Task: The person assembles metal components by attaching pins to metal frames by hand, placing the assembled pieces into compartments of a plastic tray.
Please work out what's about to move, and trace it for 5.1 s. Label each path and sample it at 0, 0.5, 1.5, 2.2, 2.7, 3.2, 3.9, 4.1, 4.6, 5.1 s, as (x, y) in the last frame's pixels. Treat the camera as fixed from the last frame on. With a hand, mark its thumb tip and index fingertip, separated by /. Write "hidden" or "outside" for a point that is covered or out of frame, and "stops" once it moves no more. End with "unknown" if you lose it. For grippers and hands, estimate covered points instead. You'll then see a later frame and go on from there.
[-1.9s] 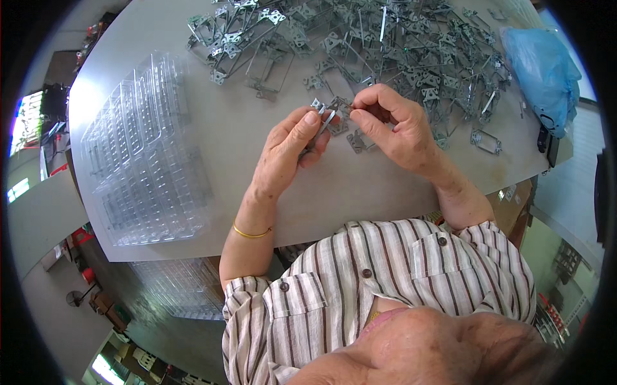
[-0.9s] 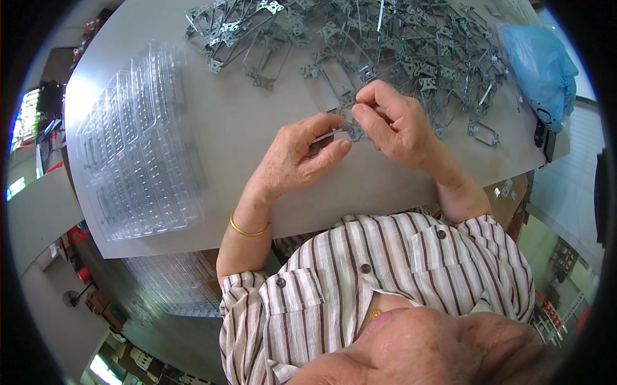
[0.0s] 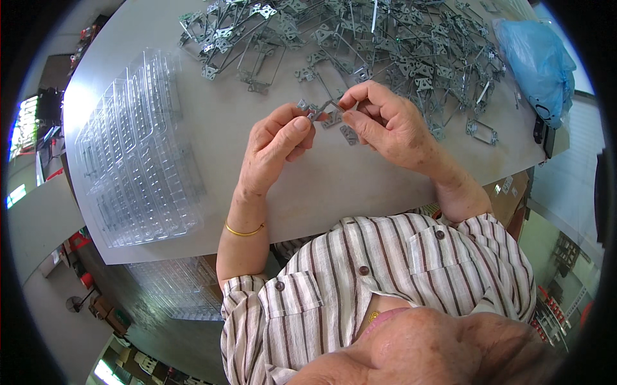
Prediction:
metal frame with end plates: (308, 116) (329, 127) (321, 120) (295, 120) (316, 119) (320, 137) (322, 116) (317, 122) (312, 140) (324, 157)
thin metal pin: (336, 106) (340, 110) (336, 116) (345, 104) (355, 93) (348, 108) (342, 106) (342, 107) (339, 121) (355, 96)
left hand: (303, 115)/(320, 116) (323, 138)/(332, 133) (314, 122)/(325, 124) (292, 132)/(299, 92) (309, 145)/(310, 100) (307, 122)/(316, 134) (312, 121)/(312, 119) (316, 126)/(311, 120) (326, 141)/(323, 129) (338, 162)/(335, 161)
right hand: (349, 115)/(346, 107) (348, 107)/(343, 122) (345, 124)/(341, 127) (350, 112)/(348, 116) (360, 106)/(361, 103) (354, 116)/(359, 108) (351, 118)/(354, 105) (350, 123)/(351, 104) (349, 128)/(346, 124) (362, 103)/(360, 108)

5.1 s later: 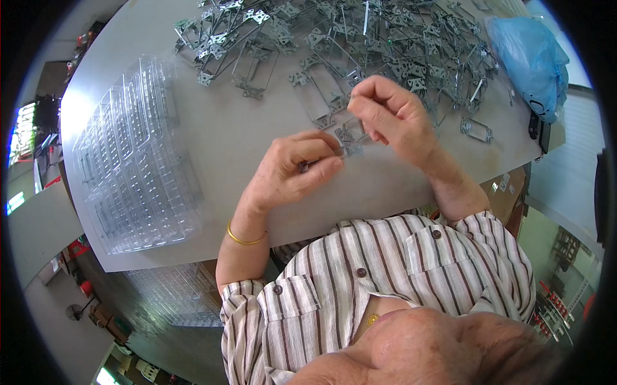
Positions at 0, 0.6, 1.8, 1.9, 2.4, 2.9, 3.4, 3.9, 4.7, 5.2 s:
metal frame with end plates: (320, 159) (309, 130) (318, 126) (318, 125) (314, 136) (317, 156) (306, 132) (315, 136) (318, 133) (329, 135)
thin metal pin: (349, 97) (333, 114) (334, 109) (335, 110) (336, 122) (339, 115) (343, 107) (340, 120) (359, 93) (363, 99)
left hand: (334, 164)/(331, 163) (295, 124)/(312, 132) (309, 134)/(309, 151) (308, 132)/(308, 149) (317, 146)/(309, 153) (326, 163)/(313, 163) (294, 119)/(301, 145) (307, 128)/(323, 135) (328, 134)/(324, 141) (335, 138)/(336, 131)
right hand: (356, 104)/(354, 109) (344, 117)/(337, 120) (344, 114)/(339, 108) (344, 117)/(338, 109) (344, 127)/(326, 123) (344, 130)/(342, 134) (364, 111)/(364, 101) (343, 130)/(351, 124) (372, 100)/(367, 112) (374, 110)/(361, 118)

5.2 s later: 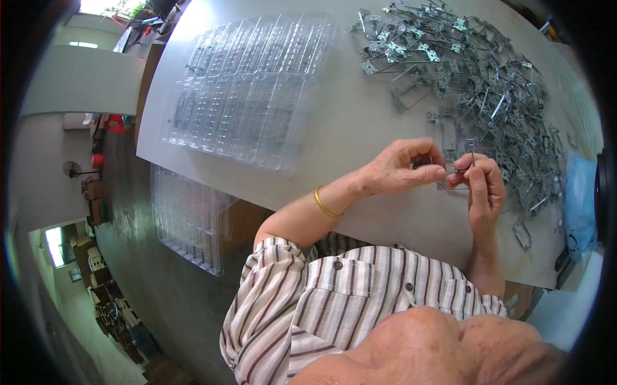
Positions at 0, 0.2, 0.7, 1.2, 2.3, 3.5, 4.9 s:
metal frame with end plates: (436, 168) (439, 161) (443, 158) (444, 148) (198, 111) hidden hidden
thin metal pin: (473, 158) (482, 151) (484, 142) hidden (409, 178) (406, 180) (392, 194)
left hand: (442, 173)/(440, 170) (430, 147)/(436, 146) (429, 149)/(430, 153) (433, 157)/(428, 154) (197, 108)/(193, 111) (201, 96)/(198, 101) (403, 131)/(399, 129)
right hand: (477, 169)/(465, 170) (485, 160)/(474, 161) (489, 151)/(479, 155) (494, 146)/(484, 147) (416, 184)/(419, 188) (416, 187)/(419, 190) (401, 206)/(400, 199)

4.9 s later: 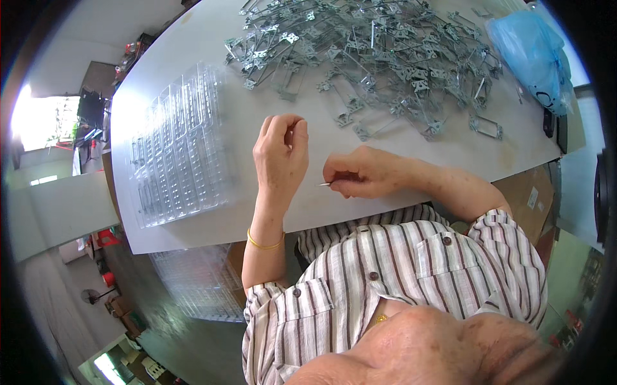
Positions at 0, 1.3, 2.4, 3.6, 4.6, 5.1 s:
thin metal pin: (325, 184) (355, 93) (352, 100) (346, 112) (361, 104) (353, 106)
metal frame with end plates: (334, 103) (331, 125) (327, 127) (335, 119) (332, 132) (325, 131)
left hand: (300, 123)/(297, 125) (320, 100)/(326, 109) (315, 109)/(327, 112) (337, 123)/(331, 110) (326, 119)/(339, 113) (311, 110)/(330, 108)
right hand: (339, 189)/(336, 183) (361, 110)/(360, 105) (364, 109)/(364, 105) (359, 117)/(353, 111) (376, 98)/(377, 96) (365, 115)/(370, 107)

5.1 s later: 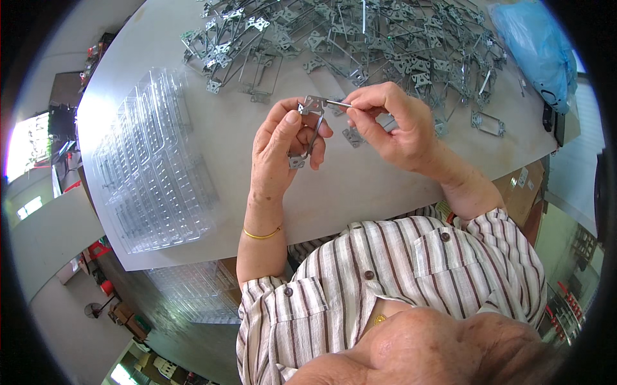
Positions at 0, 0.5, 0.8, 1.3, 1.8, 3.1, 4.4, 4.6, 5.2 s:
thin metal pin: (338, 103) (330, 106) (335, 109) (343, 132) (332, 114) (338, 100) (348, 86) (340, 95) (338, 99)
metal frame with end plates: (307, 132) (314, 132) (326, 126) (337, 148) (309, 136) (291, 121) (316, 138) (310, 123) (316, 113)
left hand: (289, 110)/(311, 103) (307, 120)/(319, 110) (324, 133)/(331, 115) (340, 152)/(336, 133) (299, 118)/(309, 113) (281, 131)/(275, 94) (303, 121)/(309, 130) (296, 119)/(302, 121) (308, 124)/(306, 119)
right hand: (353, 113)/(360, 105) (343, 120)/(354, 110) (347, 123)/(340, 112) (348, 121)/(349, 130) (350, 123)/(346, 119) (351, 110)/(350, 112) (360, 103)/(361, 94) (355, 106)/(355, 97) (355, 111)/(352, 102)

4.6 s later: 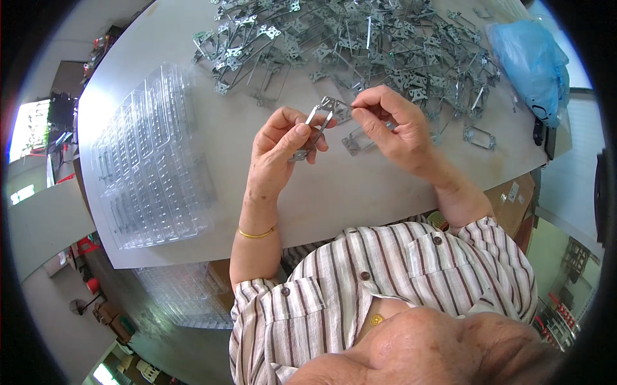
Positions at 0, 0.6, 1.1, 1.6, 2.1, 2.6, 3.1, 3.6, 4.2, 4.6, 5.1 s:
thin metal pin: (344, 104) (342, 107) (340, 112) (346, 137) (349, 109) (339, 116) (339, 116) (345, 131) (337, 122) (338, 123) (345, 123)
metal frame with end plates: (314, 128) (320, 119) (323, 134) (325, 145) (306, 132) (318, 124) (327, 132) (335, 151) (307, 133) (326, 128) (325, 126)
left hand: (301, 123)/(307, 126) (312, 129)/(310, 124) (328, 141)/(322, 127) (342, 156)/(335, 137) (296, 119)/(307, 120) (304, 124)/(312, 122) (326, 141)/(323, 136) (332, 160)/(327, 155) (297, 117)/(309, 124) (318, 130)/(318, 134) (326, 130)/(321, 127)
right hand: (358, 115)/(358, 106) (357, 119)/(355, 111) (356, 120)/(347, 112) (353, 132)/(355, 135) (360, 117)/(357, 114) (352, 127)/(346, 121) (352, 120)/(343, 118) (351, 126)/(350, 141) (349, 131)/(343, 129) (350, 129)/(344, 133) (356, 132)/(353, 135)

